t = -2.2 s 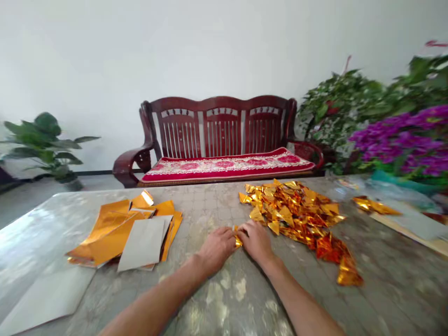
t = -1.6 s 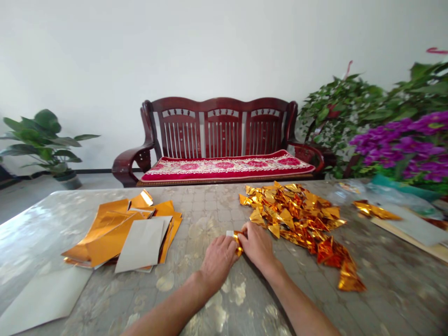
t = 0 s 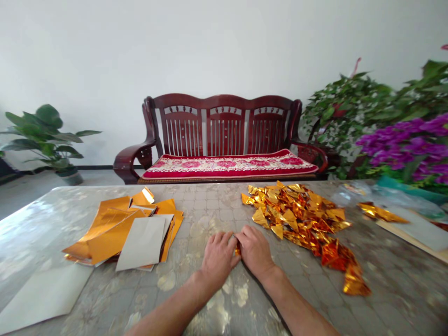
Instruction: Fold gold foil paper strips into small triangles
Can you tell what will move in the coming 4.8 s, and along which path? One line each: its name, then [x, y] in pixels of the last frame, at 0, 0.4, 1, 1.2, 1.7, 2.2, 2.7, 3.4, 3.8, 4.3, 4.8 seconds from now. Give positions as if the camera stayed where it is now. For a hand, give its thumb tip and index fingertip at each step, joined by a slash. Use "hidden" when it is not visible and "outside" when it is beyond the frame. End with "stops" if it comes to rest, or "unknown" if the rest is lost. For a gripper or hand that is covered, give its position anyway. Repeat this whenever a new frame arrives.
folded gold foil paper: [237, 248] [238, 249] [239, 247] [235, 239] [236, 242] [227, 236] [228, 232] [224, 230] stops
left hand: [238, 254]/[237, 243] [238, 254]/[237, 242] [238, 252]/[237, 241] [236, 255]/[240, 254] [237, 261]/[240, 260] [219, 241]/[223, 246] [223, 237]/[222, 239] [223, 232]/[220, 234] stops
right hand: [239, 237]/[238, 241] [241, 238]/[237, 241] [241, 238]/[237, 246] [241, 240]/[234, 245] [243, 238]/[235, 244] [240, 241]/[230, 239] [241, 239]/[231, 235] stops

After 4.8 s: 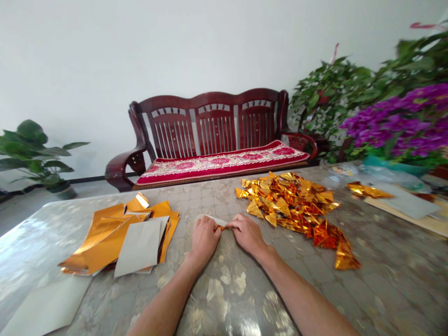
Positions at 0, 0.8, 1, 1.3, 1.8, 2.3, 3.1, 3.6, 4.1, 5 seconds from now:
folded gold foil paper: [221, 224] [221, 224] [221, 225] [219, 226] [217, 225] [214, 224] [218, 232] [220, 236] [221, 233] [222, 233]
left hand: [218, 227]/[217, 232] [216, 227]/[215, 232] [217, 227]/[216, 229] [214, 228]/[216, 227] [216, 237]/[220, 233] [215, 240]/[219, 230] [212, 229]/[209, 220] [214, 233]/[211, 233] [217, 232]/[215, 230] [212, 239]/[220, 237]
right hand: [234, 226]/[225, 227] [230, 229]/[223, 229] [230, 230]/[225, 232] [230, 230]/[228, 233] [230, 231]/[227, 233] [225, 234]/[222, 236] [227, 232]/[226, 220] [229, 234]/[225, 220] [229, 229]/[228, 228] [236, 231]/[228, 231]

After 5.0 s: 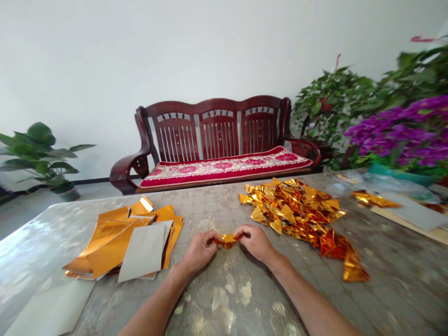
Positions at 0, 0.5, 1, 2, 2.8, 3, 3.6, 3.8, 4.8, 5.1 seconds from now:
left hand: [216, 246]/[225, 243] [220, 243]/[220, 239] [225, 238]/[229, 243] [229, 236]/[228, 227] [220, 228]/[224, 232] [219, 228]/[222, 235] [219, 227]/[222, 231] [219, 227]/[222, 229] [222, 227]/[221, 228] [225, 244]/[227, 234]
right hand: [240, 238]/[233, 238] [236, 234]/[235, 228] [236, 233]/[234, 221] [240, 228]/[240, 223] [232, 238]/[222, 223] [231, 240]/[221, 224] [229, 240]/[218, 224] [228, 238]/[219, 224] [226, 234]/[226, 238] [230, 232]/[230, 237]

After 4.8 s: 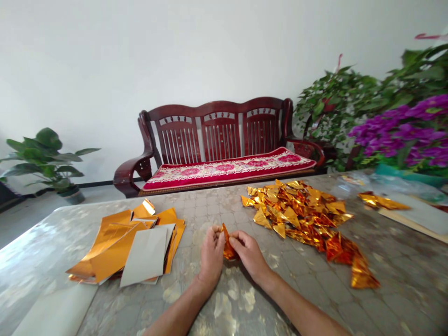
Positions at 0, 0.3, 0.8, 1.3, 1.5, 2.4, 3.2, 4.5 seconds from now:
folded gold foil paper: [227, 244] [229, 241] [231, 245] [230, 241] [229, 239] [222, 234] stops
left hand: [224, 231]/[223, 231] [228, 248]/[229, 238] [238, 262]/[234, 243] [230, 248]/[231, 252] [226, 244]/[227, 248] [223, 236]/[217, 237] [224, 238]/[225, 236] [224, 233]/[219, 227]

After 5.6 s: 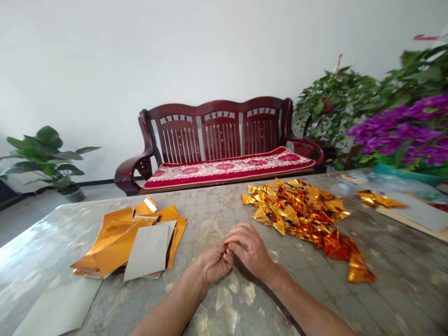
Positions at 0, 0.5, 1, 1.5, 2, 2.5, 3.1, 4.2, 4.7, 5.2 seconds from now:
folded gold foil paper: [226, 246] [236, 246] [235, 247] [231, 240] [229, 233] [229, 237] [230, 238] stops
left hand: [232, 242]/[228, 240] [231, 231]/[228, 235] [233, 235]/[230, 241] [231, 239]/[229, 240] [221, 232]/[218, 233] [224, 237]/[222, 242] [223, 236]/[222, 240] [229, 243]/[235, 244] stops
right hand: [229, 242]/[226, 243] [236, 235]/[237, 244] [237, 236]/[237, 245] [234, 238]/[235, 243] [242, 235]/[242, 230] [241, 235]/[236, 233] [238, 236]/[236, 236] [239, 238]/[235, 241] [237, 234]/[236, 228] [238, 232]/[238, 234]

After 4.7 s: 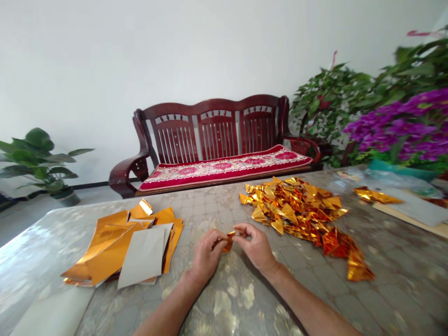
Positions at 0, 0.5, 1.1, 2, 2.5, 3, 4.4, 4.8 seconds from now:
left hand: [225, 240]/[228, 244] [227, 242]/[231, 244] [227, 242]/[233, 239] [229, 246]/[233, 249] [225, 245]/[223, 246] [215, 233]/[221, 239] [219, 246]/[227, 247] [221, 239]/[226, 243]
right hand: [234, 236]/[233, 229] [236, 233]/[236, 236] [238, 233]/[236, 236] [238, 240]/[233, 242] [241, 238]/[235, 243] [244, 236]/[238, 240] [240, 244]/[232, 252] [243, 241]/[233, 246]

